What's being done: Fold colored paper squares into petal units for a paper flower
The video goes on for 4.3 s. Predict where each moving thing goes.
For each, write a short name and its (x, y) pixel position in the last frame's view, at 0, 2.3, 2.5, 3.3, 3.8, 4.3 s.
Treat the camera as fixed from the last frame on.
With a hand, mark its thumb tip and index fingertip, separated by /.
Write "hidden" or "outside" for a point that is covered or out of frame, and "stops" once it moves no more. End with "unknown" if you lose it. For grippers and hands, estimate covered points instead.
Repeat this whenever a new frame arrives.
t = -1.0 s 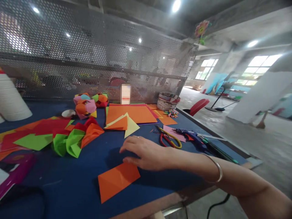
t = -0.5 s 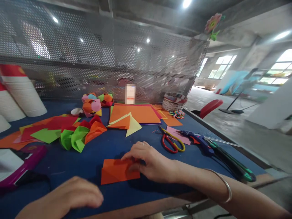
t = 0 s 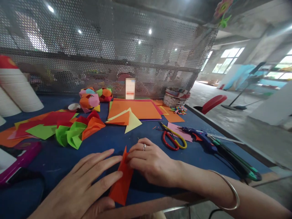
orange paper square: (122, 179) (119, 174) (118, 174) stops
right hand: (135, 161)/(130, 170) (119, 176)/(127, 175) (119, 178)/(127, 174) (119, 177)/(128, 175) (118, 180)/(128, 175) (119, 180)/(127, 175)

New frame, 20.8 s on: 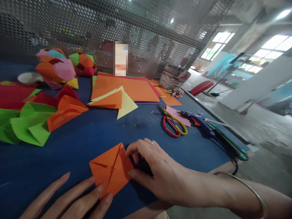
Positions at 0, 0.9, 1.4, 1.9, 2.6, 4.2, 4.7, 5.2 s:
orange paper square: (112, 168) (112, 169) (112, 169) (112, 172) (110, 170) hidden (112, 146) (117, 133)
right hand: (131, 170)/(128, 162) (124, 185)/(123, 155) (139, 172)/(124, 157) (116, 188)/(123, 153) (116, 189)/(116, 147) unknown

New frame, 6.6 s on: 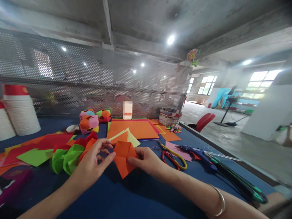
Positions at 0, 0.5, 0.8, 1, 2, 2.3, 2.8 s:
left hand: (115, 151)/(111, 145) (122, 162)/(119, 159) (123, 165)/(115, 166) (124, 167)/(116, 163) (119, 165)/(118, 161) (119, 167)/(119, 158) (117, 161)/(116, 154)

